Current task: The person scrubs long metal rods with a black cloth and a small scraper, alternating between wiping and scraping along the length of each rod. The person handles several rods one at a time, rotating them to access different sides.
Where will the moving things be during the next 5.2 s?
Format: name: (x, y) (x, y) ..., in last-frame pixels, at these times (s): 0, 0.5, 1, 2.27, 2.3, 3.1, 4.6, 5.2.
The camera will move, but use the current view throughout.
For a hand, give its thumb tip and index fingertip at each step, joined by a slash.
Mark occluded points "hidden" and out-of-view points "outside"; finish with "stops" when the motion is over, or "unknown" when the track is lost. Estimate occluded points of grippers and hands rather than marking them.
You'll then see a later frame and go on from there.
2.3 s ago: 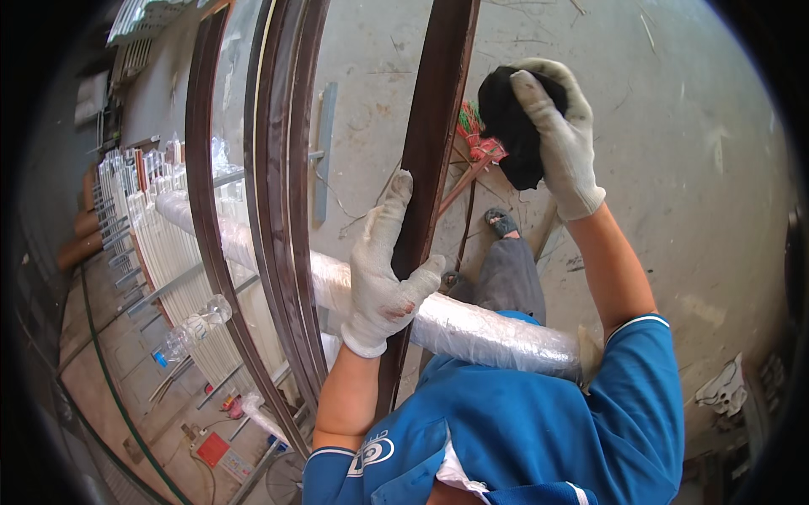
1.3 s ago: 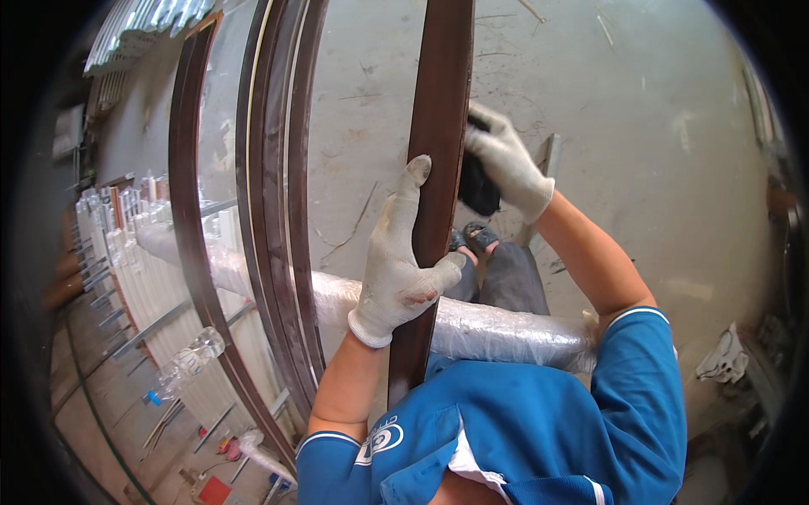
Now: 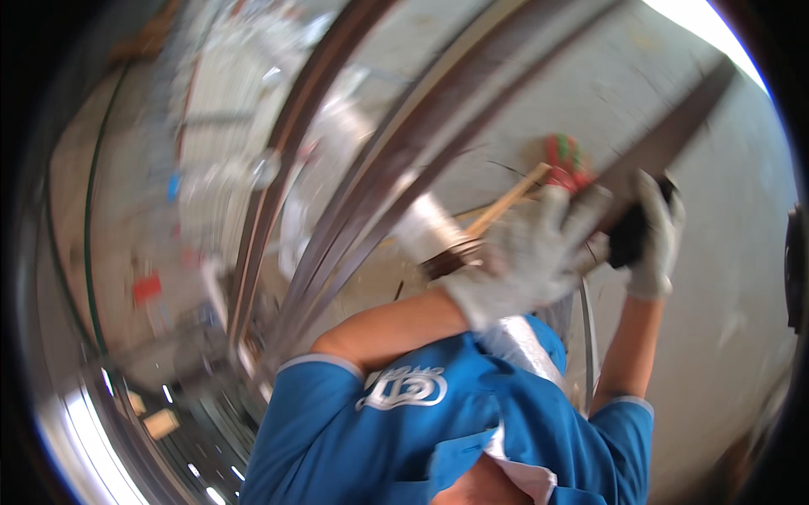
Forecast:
long dark brown rod: (622, 179) (407, 329) (587, 200) (641, 154) (647, 154) (360, 366) (360, 366) (540, 149)
black cloth: (629, 234) (644, 194) (642, 175) (689, 258) (689, 263) (365, 184) stops
small black scraper blade: hidden hidden hidden hidden hidden hidden (571, 277) (695, 197)
left hand: (575, 266)/(595, 185) (593, 251)/(607, 167) (558, 259)/(599, 194) (574, 263)/(592, 185) (580, 266)/(593, 188) (265, 367)/(265, 381) (528, 326)/(534, 316) (586, 257)/(585, 187)
right hand: (641, 184)/(640, 185) (666, 150)/(668, 136) (656, 172)/(655, 167) (711, 226)/(698, 205) (732, 236)/(714, 206) (388, 132)/(382, 79) (559, 319)/(556, 290) (694, 207)/(679, 192)

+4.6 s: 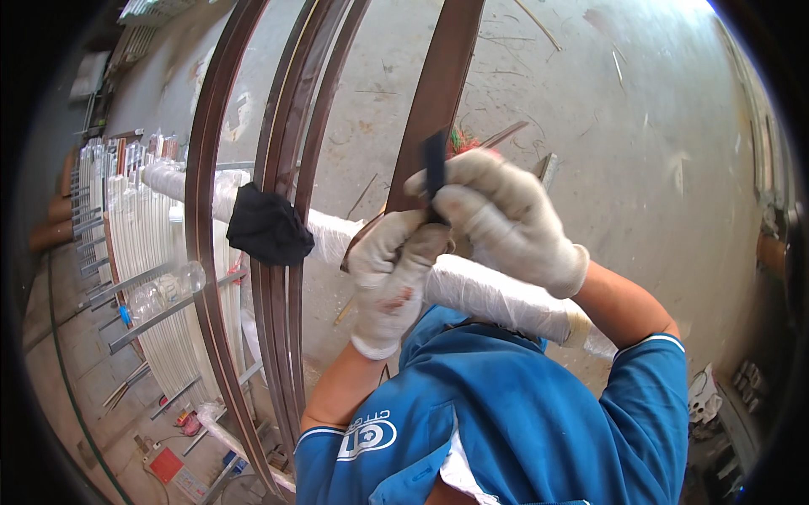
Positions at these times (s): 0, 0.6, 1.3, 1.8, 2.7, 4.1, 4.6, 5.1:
long dark brown rod: (427, 120) (447, 89) (442, 88) (443, 88) (445, 87) (425, 123) (422, 122) (416, 114)
small black scraper blade: (435, 167) (515, 59) (509, 81) (548, 43) (495, 34) hidden hidden (494, 85)
left hand: (437, 234)/(442, 229) (462, 165)/(423, 118) (456, 173)/(429, 129) (453, 172)/(431, 126) (455, 173)/(431, 128) (417, 232)/(379, 162) (416, 234)/(380, 161) (417, 238)/(379, 168)
right hand: (443, 197)/(430, 185) (520, 66)/(502, 68) (473, 78)/(482, 62) (520, 36)/(508, 45) (497, 29)/(483, 40) (502, 19)/outside (506, 39)/(486, 9) (503, 95)/(492, 82)

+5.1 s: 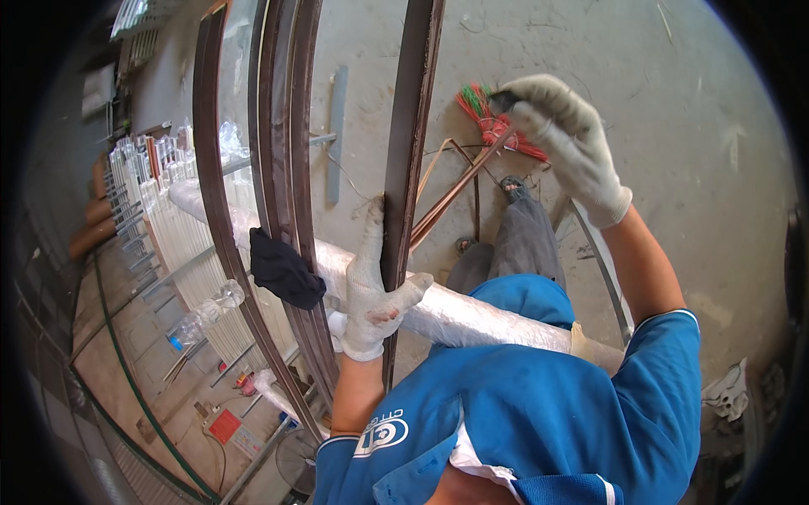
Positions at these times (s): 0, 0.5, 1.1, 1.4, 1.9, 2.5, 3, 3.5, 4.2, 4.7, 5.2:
long dark brown rod: (406, 151) (418, 148) (427, 147) (427, 148) (428, 149) (427, 150) stops
small black scraper blade: (503, 101) (484, 31) (510, 57) (487, 53) (471, 70) (470, 74) (482, 83) (485, 105) (485, 96) (521, 31) (482, 92)
left hand: (423, 281)/(381, 203) (425, 274)/(381, 196) (428, 262)/(383, 195) stops
right hand: (516, 114)/(501, 95) (442, 44)/(452, 28) (509, 60)/(497, 70) (491, 60)/(480, 70) (482, 75)/(473, 73) (482, 83)/(470, 72) (498, 87)/(478, 70) (474, 117)/(467, 72) (475, 107)/(466, 72) (525, 42)/(518, 16) (469, 107)/(470, 58)

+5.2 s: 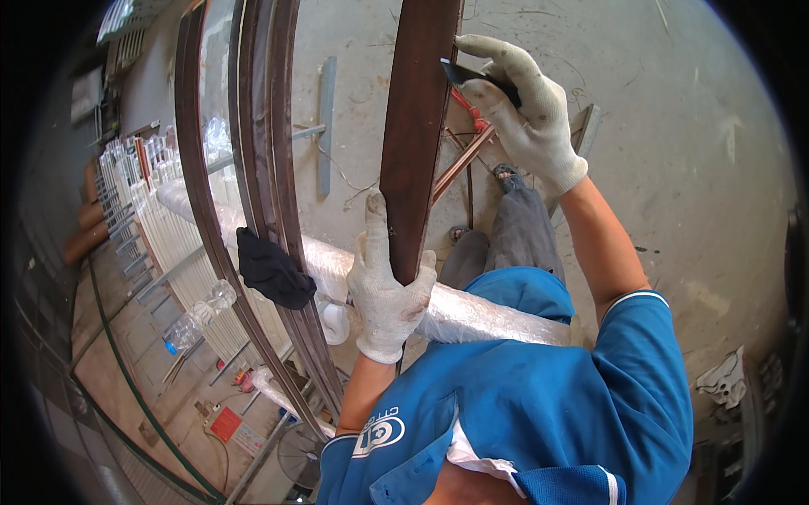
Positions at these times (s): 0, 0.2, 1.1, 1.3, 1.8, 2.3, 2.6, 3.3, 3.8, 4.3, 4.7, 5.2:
long dark brown rod: (412, 145) (412, 145) (413, 146) (415, 152) (415, 148) (398, 159) (396, 127) (432, 149) (406, 268) (401, 283) (419, 217) (431, 200)
black cloth: (273, 270) (273, 270) (273, 270) (273, 270) (273, 270) (273, 270) (273, 270) (273, 270) (267, 274) (350, 249) (420, 48) outside
small black scraper blade: (474, 78) (476, 73) (524, 8) (512, 24) (476, 74) (435, 137) (411, 178) (559, 38) hidden hidden hidden hidden
left hand: (422, 258)/(374, 193) (421, 258)/(373, 192) (422, 258)/(372, 192) (425, 257)/(374, 191) (424, 254)/(373, 189) (420, 268)/(368, 187) (424, 278)/(372, 193) (442, 253)/(390, 172) (444, 332)/(382, 291) (402, 357)/(388, 321) (394, 361)/(391, 348) (394, 367)/(374, 326)
right hand: (461, 94)/(461, 42) (462, 89)/(464, 39) (511, 11)/outside (494, 12)/outside outside (508, 136)/(501, 105) (402, 197)/(405, 151) (560, 13)/(522, 1) (268, 309)/(217, 280) (353, 294)/(344, 288) (388, 58)/(396, 33) outside

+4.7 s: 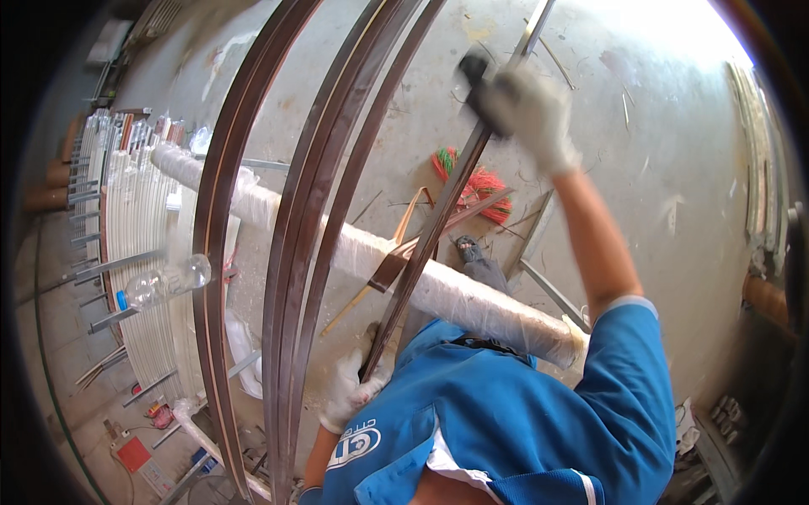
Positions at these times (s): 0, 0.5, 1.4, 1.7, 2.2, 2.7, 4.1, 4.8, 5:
long dark brown rod: (434, 230) (443, 219) (442, 207) (448, 195) (449, 198) (427, 212) (412, 199) (415, 203) (429, 169)
black cloth: (482, 95) (526, 45) (532, 56) (412, 252) (429, 226) (497, 63) (391, 255) (496, 28) (413, 215)
small black scraper blade: hidden hidden hidden (442, 253) (460, 237) hidden (430, 271) hidden hidden
left hand: (386, 370)/(380, 360) (384, 379)/(366, 332) (377, 376)/(352, 339) (368, 372)/(344, 335) (367, 375)/(345, 344) (370, 377)/(350, 350) (355, 340)/(371, 355) (385, 370)/(362, 326) (377, 355)/(361, 338)
right hand: (477, 88)/(486, 76) (525, 33)/(535, 36) (538, 29)/(545, 37) (462, 237)/(455, 221) (468, 228)/(468, 216) (531, 25)/(532, 24) (431, 256)/(430, 240) (502, 13)/(507, 4) (440, 206)/(445, 186)

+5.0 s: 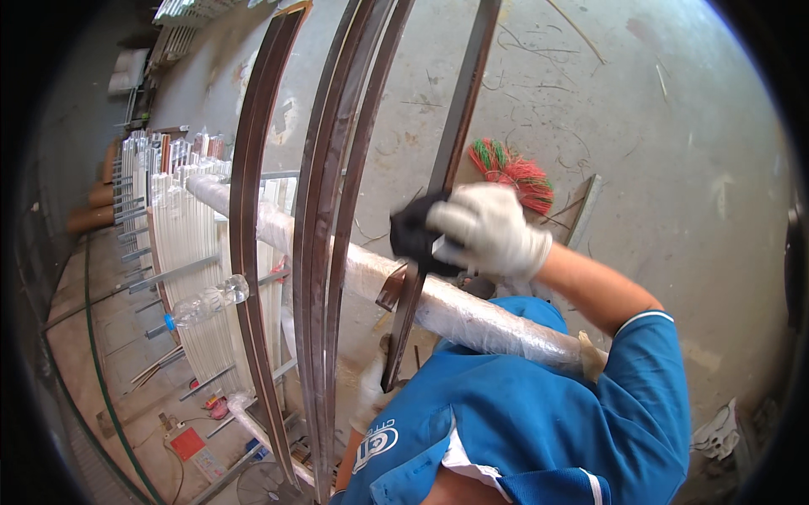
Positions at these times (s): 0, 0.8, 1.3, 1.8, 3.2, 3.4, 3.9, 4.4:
long dark brown rod: (444, 177) (454, 204) (452, 208) (455, 209) (452, 199) (451, 194) (451, 194) (461, 160)
black cloth: (420, 234) (521, 149) (515, 146) (509, 161) (548, 57) (548, 107) (426, 213) (451, 211)
small black scraper blade: hidden (549, 109) (539, 97) (513, 137) (587, 31) (581, 79) (580, 121) hidden
left hand: (400, 361)/(389, 344) (401, 366)/(387, 342) (400, 365)/(388, 340) (401, 369)/(389, 344) (425, 366)/(385, 333) (450, 305)/(388, 258) (381, 234)/(391, 198) (466, 239)/(439, 199)
right hand: (436, 229)/(436, 209) (522, 113)/(514, 120) (509, 101)/(499, 93) (508, 142)/(500, 94) (553, 29)/(550, 30) (554, 79)/(548, 84) (577, 87)/(551, 89) (521, 80)/(496, 56)

